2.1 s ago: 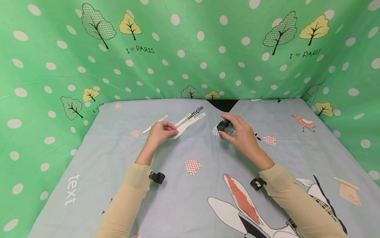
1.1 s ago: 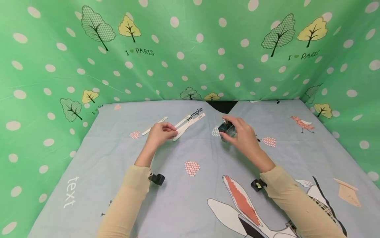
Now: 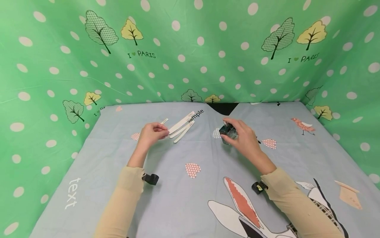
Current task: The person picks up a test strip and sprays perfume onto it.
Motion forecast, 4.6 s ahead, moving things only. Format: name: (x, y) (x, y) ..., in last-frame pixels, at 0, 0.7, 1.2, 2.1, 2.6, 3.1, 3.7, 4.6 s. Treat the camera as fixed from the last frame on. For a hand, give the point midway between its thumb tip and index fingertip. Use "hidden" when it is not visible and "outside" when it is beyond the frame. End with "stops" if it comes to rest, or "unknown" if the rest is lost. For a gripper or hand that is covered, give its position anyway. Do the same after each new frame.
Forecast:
white paper test strip: (181, 122) (171, 124) (166, 126) (162, 129) stops
left hand: (165, 131) (155, 134) (150, 135) (146, 136) (145, 137) (142, 135) (144, 134) (151, 134)

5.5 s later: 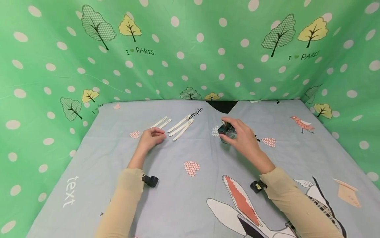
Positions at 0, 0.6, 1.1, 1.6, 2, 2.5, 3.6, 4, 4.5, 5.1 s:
left hand: (162, 135) (166, 136) (169, 137) (170, 137) (170, 138) (171, 140) (171, 140) (171, 139) stops

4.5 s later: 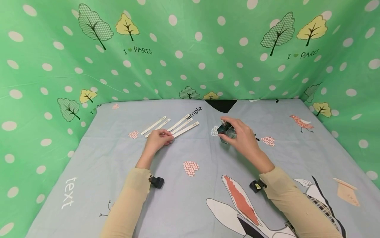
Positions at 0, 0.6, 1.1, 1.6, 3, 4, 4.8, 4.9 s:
white paper test strip: (186, 129) (186, 128) (187, 126) (188, 126) (192, 125) (194, 126) (191, 124) (190, 124)
left hand: (169, 138) (169, 137) (170, 136) (171, 134) (174, 134) (176, 134) (173, 133) (172, 133)

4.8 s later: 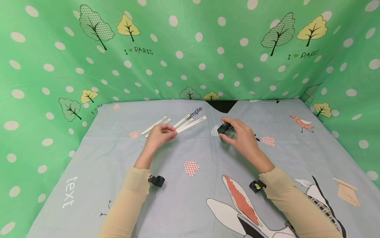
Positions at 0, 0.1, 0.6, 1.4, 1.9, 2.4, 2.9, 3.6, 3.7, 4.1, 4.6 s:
white paper test strip: (191, 124) (191, 124) (188, 124) (184, 123) (181, 123) (178, 122) (173, 122) (167, 120) (166, 120) (160, 119) (153, 121)
left hand: (173, 133) (173, 133) (170, 133) (167, 133) (164, 132) (161, 132) (157, 131) (150, 129) (149, 129) (144, 128) (138, 130)

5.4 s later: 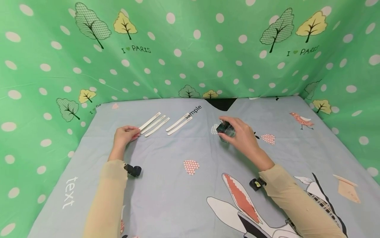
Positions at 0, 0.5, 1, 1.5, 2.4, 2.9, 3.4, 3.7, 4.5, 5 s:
left hand: (135, 130) (134, 129) (130, 129) (130, 128) (136, 127) (141, 127) (146, 127) (148, 128) (155, 130) (160, 131)

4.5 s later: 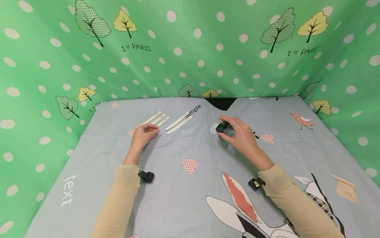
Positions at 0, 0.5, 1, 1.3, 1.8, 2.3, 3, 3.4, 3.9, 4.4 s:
left hand: (155, 129) (159, 130) (163, 132) (164, 133) (164, 134) (165, 133) (165, 131) (166, 131) (168, 131) (169, 130)

